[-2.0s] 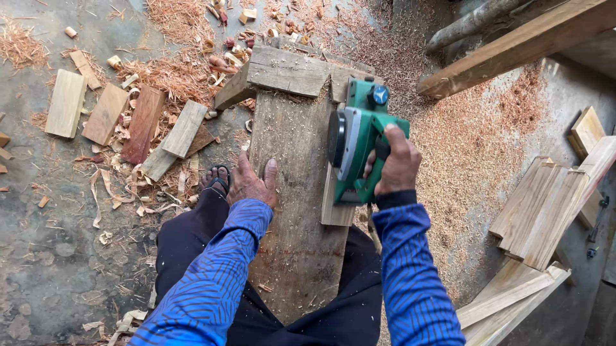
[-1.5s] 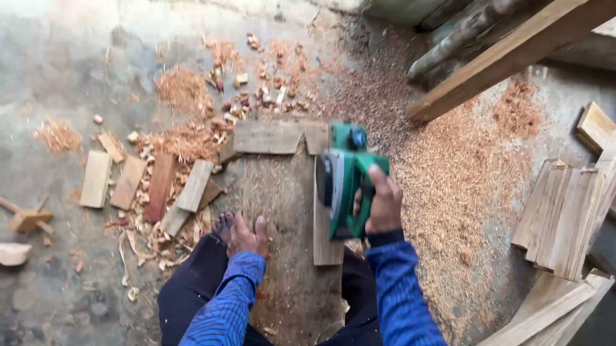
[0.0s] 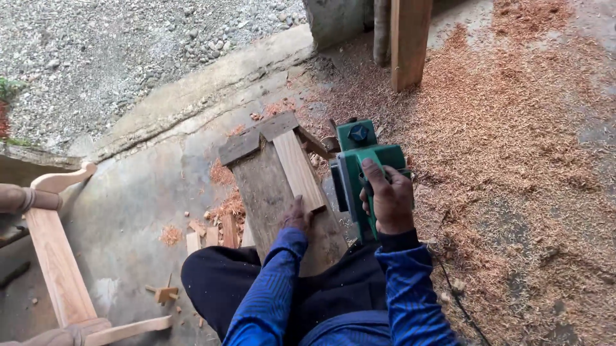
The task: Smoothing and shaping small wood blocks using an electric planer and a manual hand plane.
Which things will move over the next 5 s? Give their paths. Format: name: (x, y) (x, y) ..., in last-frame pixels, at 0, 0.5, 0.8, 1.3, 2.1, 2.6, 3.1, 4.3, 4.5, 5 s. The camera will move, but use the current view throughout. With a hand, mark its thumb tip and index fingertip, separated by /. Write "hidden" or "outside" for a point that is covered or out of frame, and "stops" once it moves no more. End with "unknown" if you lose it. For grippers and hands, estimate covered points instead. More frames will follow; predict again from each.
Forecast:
green electric planer: (368, 177) (374, 183) (373, 184) (344, 189) (322, 211) (311, 211) (307, 212) (264, 130) (276, 148) (311, 207)
pale rectangular wood block: (298, 171) (284, 146) (283, 146) (279, 145) (282, 169) (284, 175) stops
left hand: (311, 213)/(298, 195) (271, 164)/(263, 154) (270, 163)/(260, 152) (285, 161)/(262, 159) (293, 205)/(281, 195) (304, 225)/(290, 213) (243, 198)/(232, 210) (250, 199)/(243, 213) stops
right hand: (368, 161)/(367, 181) (370, 167)/(367, 184) (368, 168)/(366, 187) (356, 167)/(353, 184) (333, 187)/(335, 206) (321, 198)/(324, 210) (313, 208)/(317, 218) (263, 107)/(270, 120) (280, 130)/(287, 142) (318, 204)/(324, 216)

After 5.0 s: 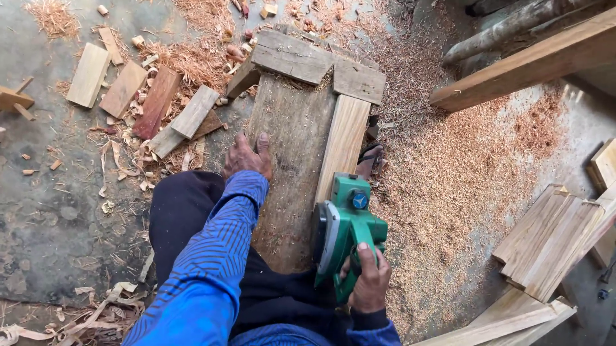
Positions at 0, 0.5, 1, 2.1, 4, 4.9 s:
green electric planer: (348, 234) (354, 187) (369, 95) (346, 196) hidden (330, 333)
left hand: (266, 134)/(240, 133) (267, 135)/(241, 135) (268, 139)/(243, 138) (268, 136)/(243, 135) (331, 199)/(332, 174) (346, 198)/(325, 147)
right hand: (364, 246)/(355, 252) (373, 188)/(363, 196) (394, 80)/(383, 98) (365, 202)/(358, 210) unknown

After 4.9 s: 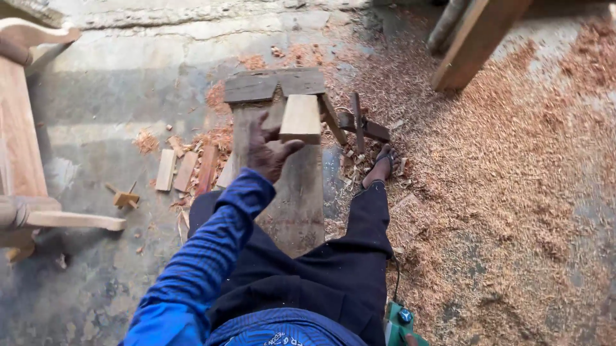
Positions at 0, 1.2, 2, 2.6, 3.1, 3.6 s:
green electric planer: (402, 327) (424, 213) (405, 194) (396, 199) (404, 170) (404, 170)
pale rectangular wood block: (300, 118) (283, 158) (283, 158) (301, 172) (327, 132) (325, 124)
right hand: (404, 313)/(401, 315) (409, 213)/(423, 221) (397, 196)/(407, 203) (401, 194)/(418, 197) (305, 158)/(338, 129) (314, 149)/(345, 125)

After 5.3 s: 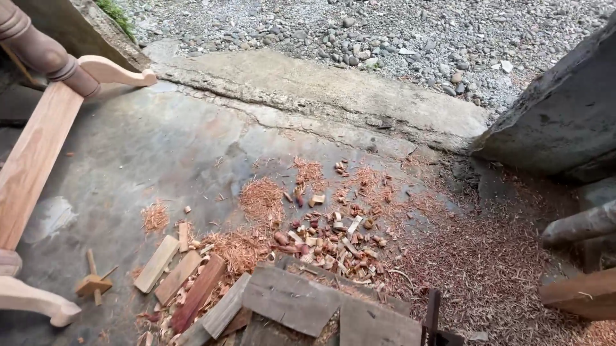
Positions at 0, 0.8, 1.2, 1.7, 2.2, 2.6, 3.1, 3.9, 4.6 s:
long dark wooden hand plane with crossbar handle: (438, 329) outside outside outside outside (355, 319) outside outside outside

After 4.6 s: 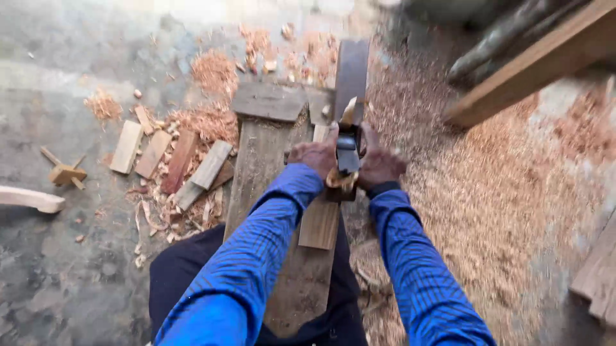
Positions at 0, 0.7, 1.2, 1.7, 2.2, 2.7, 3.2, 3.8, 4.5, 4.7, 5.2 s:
pale rectangular wood block: (320, 207) (320, 207) (302, 306) (326, 183) (311, 205) stops
long dark wooden hand plane with crossbar handle: (348, 123) (343, 125) (366, 293) (453, 303) (318, 243) (332, 109) (326, 203) (327, 106) (339, 139) (335, 134) (337, 111)
left hand: (333, 155)/(334, 118) (340, 171)/(340, 121) outside/(286, 327) (344, 185)/(331, 153) (314, 329)/(296, 255) (319, 144)/(318, 110) (312, 254)/(309, 210) (314, 146)/(313, 114) (323, 180)/(322, 160) (323, 169)/(321, 129) (324, 150)/(326, 115)
right hand: (343, 161)/(366, 121) (338, 160)/(342, 128) (379, 330)/(387, 308) outside (304, 295)/(321, 259) (325, 141)/(338, 124) (321, 246)/(327, 220) (324, 146)/(332, 127) (329, 181)/(342, 158) (331, 171)/(342, 146) (327, 146)/(338, 118)

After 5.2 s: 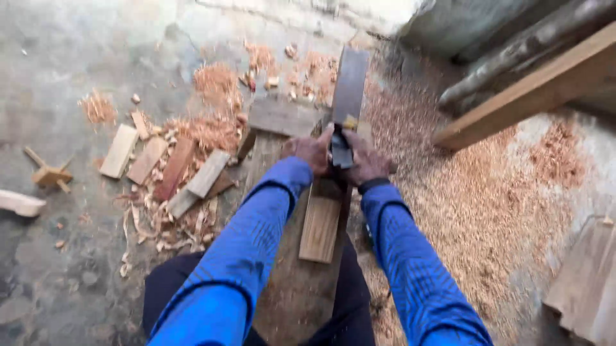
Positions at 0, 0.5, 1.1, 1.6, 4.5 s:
long dark wooden hand plane with crossbar handle: (344, 123) (332, 225) (342, 116) (325, 238) outside
left hand: (328, 161)/(332, 125) (309, 275)/(312, 235) (328, 151)/(329, 124) (299, 298)/(302, 259) (334, 247)/(294, 207)
right hand: (332, 157)/(343, 130) (340, 269)/(333, 242) (338, 153)/(343, 132) (319, 289)/(321, 262) outside

